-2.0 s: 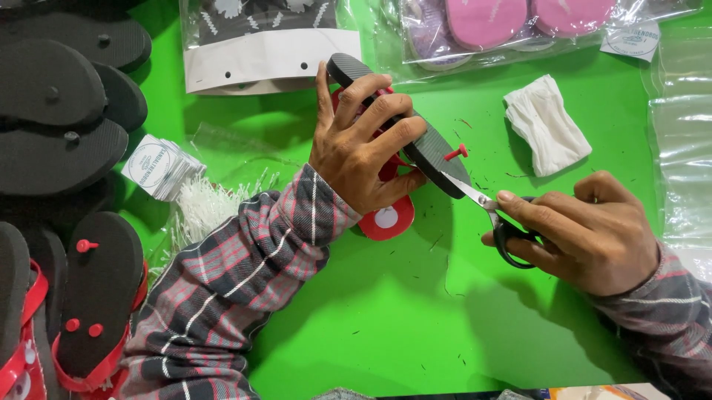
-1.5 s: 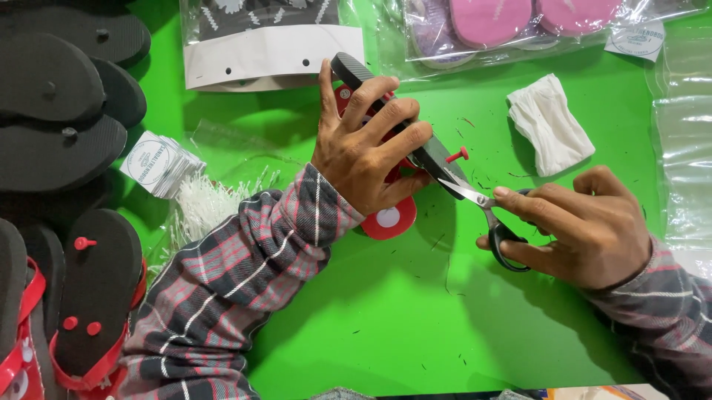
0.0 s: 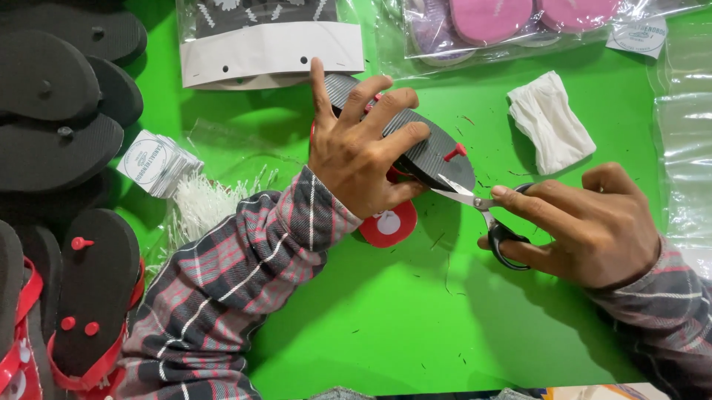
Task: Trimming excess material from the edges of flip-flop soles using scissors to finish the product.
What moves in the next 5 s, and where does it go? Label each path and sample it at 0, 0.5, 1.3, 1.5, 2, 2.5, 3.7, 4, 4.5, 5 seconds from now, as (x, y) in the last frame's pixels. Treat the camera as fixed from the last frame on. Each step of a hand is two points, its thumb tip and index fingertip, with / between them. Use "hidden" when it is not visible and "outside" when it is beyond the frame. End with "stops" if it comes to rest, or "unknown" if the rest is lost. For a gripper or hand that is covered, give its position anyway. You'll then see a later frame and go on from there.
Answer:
left hand: (435, 173)/(422, 133) (432, 166)/(404, 122) (444, 163)/(399, 129) (442, 162)/(401, 127) (447, 167)/(402, 134) (442, 163)/(402, 133) (454, 165)/(408, 139) (456, 160)/(408, 138) (468, 174)/(413, 142) (449, 157)/(416, 149)

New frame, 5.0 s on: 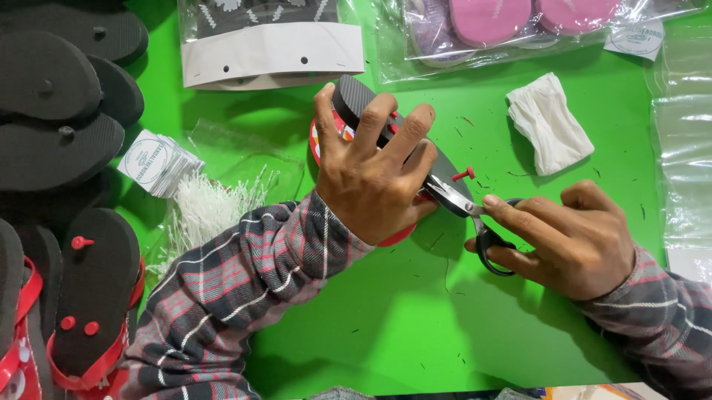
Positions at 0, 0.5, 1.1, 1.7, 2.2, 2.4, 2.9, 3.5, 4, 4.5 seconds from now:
red snowman flip-flop with black sole: (403, 144) (403, 146) (406, 148) (409, 152) (415, 151) (417, 151) (421, 157) (419, 158) (422, 159) (423, 162)
left hand: (447, 158)/(415, 150) (455, 165)/(414, 149) (444, 163)/(416, 150) (432, 151)/(423, 148) (464, 221)/(459, 107) (434, 165)/(372, 38) (431, 138)/(401, 80) (425, 135)/(396, 86) (431, 142)/(401, 95) (430, 144)/(400, 92)

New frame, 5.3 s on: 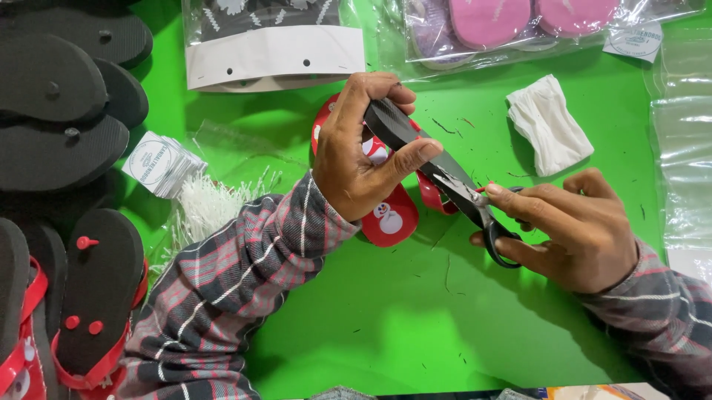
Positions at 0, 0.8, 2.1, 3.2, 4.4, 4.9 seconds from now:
left hand: (433, 144)/(405, 96) (427, 138)/(405, 102) (420, 128)/(399, 99) (421, 135)/(402, 104) (423, 137)/(403, 109) (426, 137)/(405, 110)
right hand: (487, 237)/(491, 190) (492, 229)/(492, 190) (498, 222)/(491, 186) (489, 232)/(489, 188) stops

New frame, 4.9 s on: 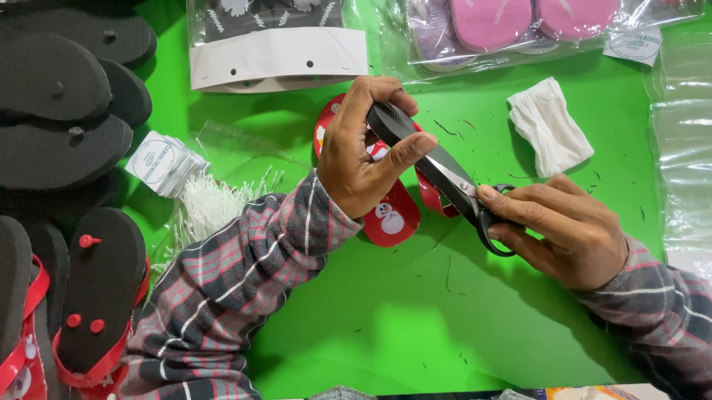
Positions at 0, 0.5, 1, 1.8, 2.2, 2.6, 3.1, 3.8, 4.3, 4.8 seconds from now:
red snowman flip-flop with black sole: (428, 167) (428, 165) (427, 167) (429, 167) (431, 168) (429, 168) (428, 169) (426, 166) (432, 165) (432, 148)
black-handled scissors: (479, 197) (481, 197) (479, 196) (479, 196) (481, 197) (478, 197) (475, 198) (475, 194) (511, 161) (533, 192)
left hand: (428, 138)/(408, 111) (425, 135)/(407, 107) (426, 136)/(405, 107) (428, 139)/(408, 109) (426, 136)/(409, 108) (419, 132)/(407, 105) (422, 133)/(408, 108) (421, 130)/(405, 105) (416, 130)/(402, 106) (373, 90)/(373, 86)
right hand: (490, 231)/(487, 193) (494, 235)/(492, 193) (490, 234)/(488, 194) (492, 231)/(489, 198) (492, 238)/(493, 196) (491, 232)/(487, 194) (489, 235)/(488, 195) (489, 222)/(486, 196) (507, 200)/(520, 166) (514, 204)/(512, 169)

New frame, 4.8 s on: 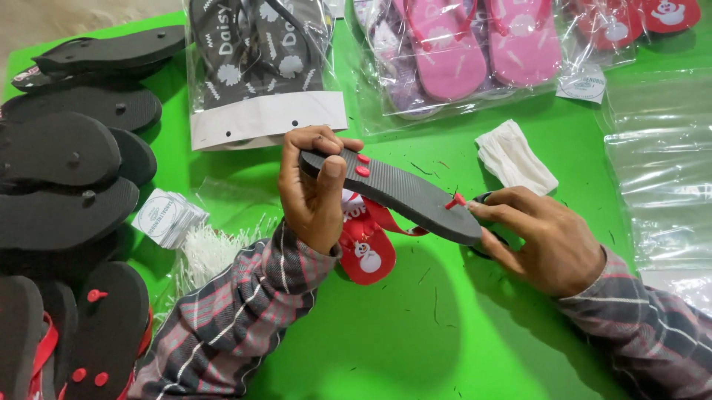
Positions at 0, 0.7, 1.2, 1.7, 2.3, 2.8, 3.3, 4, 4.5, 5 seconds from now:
red snowman flip-flop with black sole: (395, 194) (431, 201) (463, 203) (458, 209) (455, 201) (455, 199) (462, 168) (441, 167) (423, 201) (427, 186)
left hand: (331, 156)/(334, 151) (379, 178)/(364, 165) (412, 222)/(404, 212) (434, 252)/(425, 184) (439, 247)/(415, 178) (439, 246)/(412, 177) (418, 224)/(376, 162) (379, 190)/(353, 145) (379, 191)/(355, 156) (415, 230)/(344, 135)
right hand: (479, 236)/(472, 204) (484, 236)/(494, 188) (537, 176)/(517, 200) (540, 165)/(519, 209) (513, 187)/(532, 136) (514, 186)/(533, 138) (536, 160)/(549, 135) (493, 194)/(527, 142) (455, 255)/(457, 188) (474, 233)/(479, 191)

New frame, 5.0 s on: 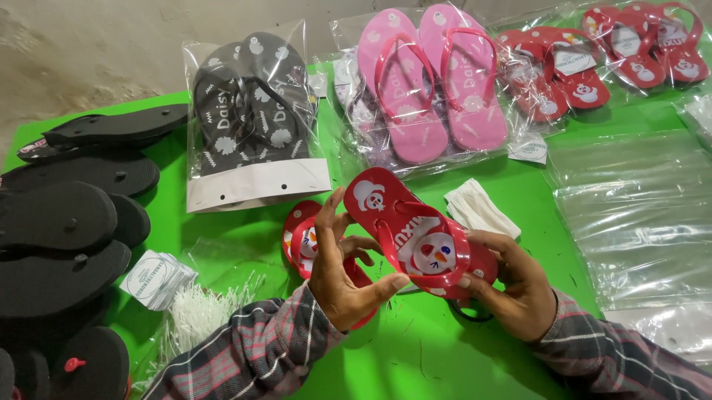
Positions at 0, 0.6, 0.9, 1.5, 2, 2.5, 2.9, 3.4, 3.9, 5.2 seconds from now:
red snowman flip-flop with black sole: (416, 237) (407, 233) (406, 233) (412, 231) (409, 231) (408, 229) (408, 231) (374, 211) (369, 207) (350, 193)
black-handled scissors: (454, 300) (454, 300) (454, 300) (454, 300) (454, 300) (454, 300) (454, 300) (454, 300) (435, 281) (444, 268)
left hand: (406, 278)/(340, 191) (401, 266)/(382, 213) (397, 258)/(383, 213) (420, 293)/(391, 211) (419, 292)/(386, 211) (418, 295)/(385, 214) (420, 301)/(382, 213) (397, 272)/(349, 222) (368, 243)/(346, 216) (381, 248)/(350, 210)
right hand: (463, 280)/(465, 241) (442, 314)/(439, 276) (446, 304)/(438, 270) (452, 298)/(443, 249) (452, 299)/(443, 250) (458, 295)/(442, 254) (452, 302)/(440, 256) (470, 261)/(461, 214) (465, 314)/(436, 269) (474, 289)/(458, 248)

